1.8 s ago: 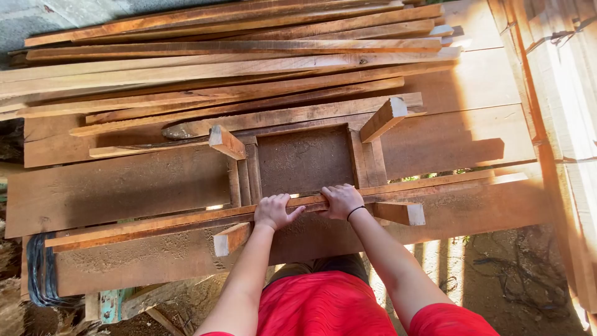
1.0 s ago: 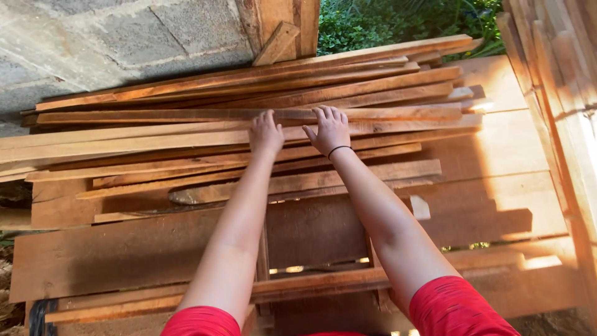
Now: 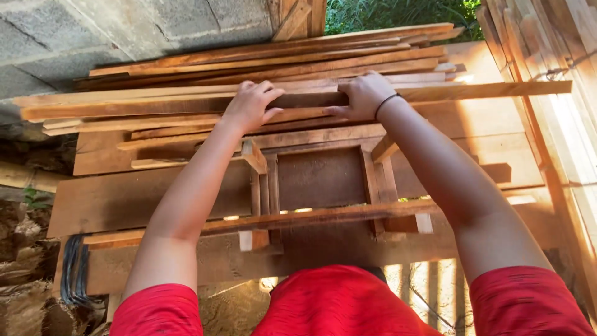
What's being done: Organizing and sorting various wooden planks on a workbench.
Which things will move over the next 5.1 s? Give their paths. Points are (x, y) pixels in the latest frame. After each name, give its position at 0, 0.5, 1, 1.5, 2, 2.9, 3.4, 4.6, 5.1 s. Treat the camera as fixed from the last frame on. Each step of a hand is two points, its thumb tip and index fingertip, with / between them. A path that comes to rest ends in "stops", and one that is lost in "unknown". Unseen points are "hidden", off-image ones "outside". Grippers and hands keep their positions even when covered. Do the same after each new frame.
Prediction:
dark brown wooden slat: (303, 99) (312, 157) (298, 176) (296, 182) (296, 186) (297, 192) (295, 196) (290, 207) (287, 209)
left hand: (282, 109)/(282, 93) (304, 170)/(303, 157) (297, 185)/(299, 180) (295, 190)/(296, 181) (303, 188)/(300, 180) (305, 205)/(300, 186) (306, 211)/(300, 192) (289, 206)/(283, 203) (296, 228)/(281, 205)
right hand: (328, 114)/(346, 98) (329, 170)/(339, 156) (320, 183)/(324, 176) (322, 185)/(321, 178) (314, 187)/(320, 180) (314, 188)/(320, 185) (314, 194)/(321, 185) (317, 206)/(324, 201) (316, 231)/(324, 202)

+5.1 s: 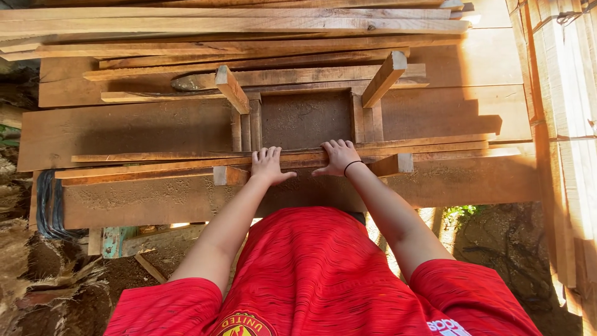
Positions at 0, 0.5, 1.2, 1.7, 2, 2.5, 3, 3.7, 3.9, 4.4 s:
dark brown wooden slat: (285, 152) (287, 154) (286, 151) (296, 143) stops
long pale wooden slat: (233, 24) (233, 24) (233, 24) (233, 24) (233, 24) (263, 22) (315, 13) (320, 90) (314, 91) (311, 111)
left hand: (293, 172)/(278, 149) (278, 172)/(277, 150) (288, 173)/(278, 150) (306, 105)/(300, 88) (284, 37)/(275, 22) (265, 26)/(260, 17) (294, 26)/outside (318, 94)/(297, 89) (315, 96)/(296, 89) (309, 115)/(302, 108)
right hand: (314, 175)/(323, 147) (321, 173)/(324, 147) (316, 169)/(322, 146) (309, 97)/(316, 96) (317, 44)/(329, 28) (325, 24)/(330, 14) (344, 25)/(365, 22) (345, 105)/(355, 86) (337, 103)/(346, 88) (327, 116)/(329, 108)

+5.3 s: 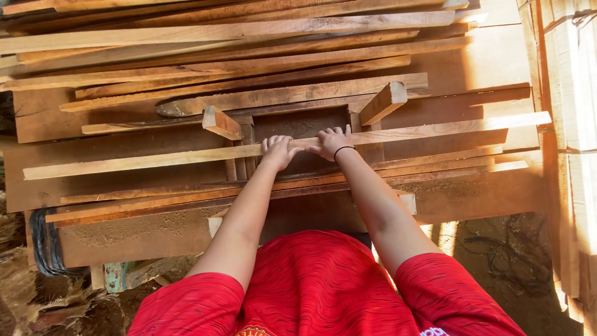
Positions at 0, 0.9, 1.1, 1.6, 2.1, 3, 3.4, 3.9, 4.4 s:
long pale wooden slat: (294, 146) (291, 150) (290, 155) (288, 161) (290, 164) (290, 160) (289, 159) (286, 156) (284, 165)
left hand: (298, 149)/(292, 139) (284, 160)/(290, 144) (284, 151)/(279, 146) (278, 159)/(276, 153) (278, 162)/(275, 160) (273, 164)/(268, 155) (275, 163)/(270, 154) (274, 160)/(271, 153) (277, 166)/(274, 160)
right hand: (307, 147)/(317, 138) (308, 146)/(316, 142) (308, 152)/(315, 146) (312, 156)/(317, 150) (315, 159)/(325, 155) (311, 164)/(315, 152) (312, 160)/(315, 150) (312, 156)/(315, 146) (312, 164)/(320, 157)

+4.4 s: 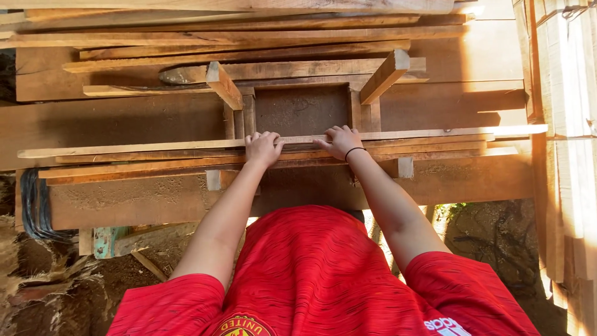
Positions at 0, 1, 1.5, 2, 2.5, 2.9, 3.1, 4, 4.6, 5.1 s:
long pale wooden slat: (289, 140) (287, 144) (287, 145) (307, 142) stops
long pale wooden slat: (224, 3) (224, 3) (224, 3) (224, 3) (224, 3) (264, 8) (294, 2) (322, 90) (314, 110) (320, 115)
orange-brown wooden slat: (272, 158) (272, 160) (273, 161) (288, 162) stops
left hand: (281, 143)/(277, 138) (286, 173)/(276, 141) (288, 175)/(277, 142) (308, 124)/(300, 112) (265, 27)/(256, 12) (245, 13)/(241, 9) (265, 16)/outside (311, 95)/(281, 89) (303, 114)/(295, 112) (302, 124)/(297, 118)
right hand: (317, 141)/(325, 136) (324, 172)/(325, 137) (324, 174)/(326, 138) (312, 115)/(317, 106) (317, 23)/(327, 3) (319, 22)/outside (315, 17)/outside (347, 102)/(356, 87) (330, 119)/(330, 112) (325, 121)/(332, 114)

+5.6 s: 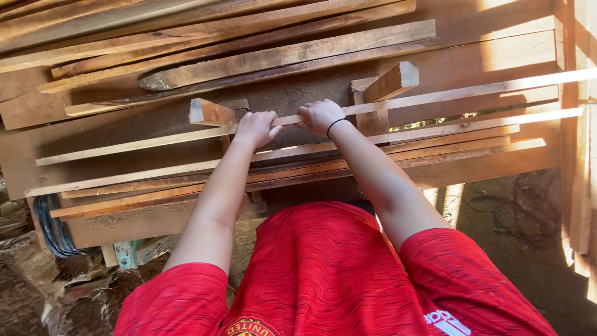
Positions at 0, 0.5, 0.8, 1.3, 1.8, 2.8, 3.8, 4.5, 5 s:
long pale wooden slat: (301, 150) (301, 150) (301, 150) (301, 150) (301, 150) (301, 150) (301, 150) (301, 150) (284, 148)
long pale wooden slat: (303, 119) (296, 122) (293, 124) (289, 131) (286, 142) (286, 146) (288, 169) (287, 174) (287, 174)
left hand: (279, 128)/(273, 122) (280, 128)/(277, 121) (284, 125)/(276, 122) (282, 137)/(273, 125) (281, 148)/(272, 137) (279, 155)/(266, 143) (277, 180)/(274, 167) (280, 163)/(271, 152) (272, 150)/(263, 146)
right hand: (299, 126)/(302, 115) (295, 127)/(301, 115) (301, 126)/(306, 120) (297, 137)/(305, 122) (298, 152)/(307, 136) (301, 157)/(304, 139) (307, 180)/(304, 164) (298, 168)/(302, 152) (302, 149)/(315, 137)

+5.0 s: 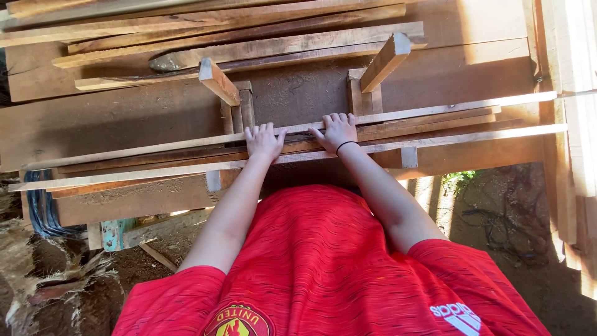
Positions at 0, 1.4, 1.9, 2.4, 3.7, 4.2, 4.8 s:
long pale wooden slat: (294, 129) (294, 146) (297, 148) (294, 146) (300, 131) stops
thin bark-edged wooden slat: (252, 65) (252, 65) (252, 65) (252, 65) (252, 65) (252, 65) (259, 76)
left hand: (282, 131)/(272, 128) (289, 149)/(281, 142) (294, 162)/(288, 146) (289, 150)/(284, 144) (293, 105)/(287, 101) (283, 84)/(268, 63) (285, 86)/(268, 71)
right hand: (312, 129)/(323, 120) (312, 149)/(321, 137) (309, 163)/(312, 141) (309, 149)/(312, 139) (302, 97)/(311, 98) (304, 71)/(316, 51) (303, 73)/(316, 59)

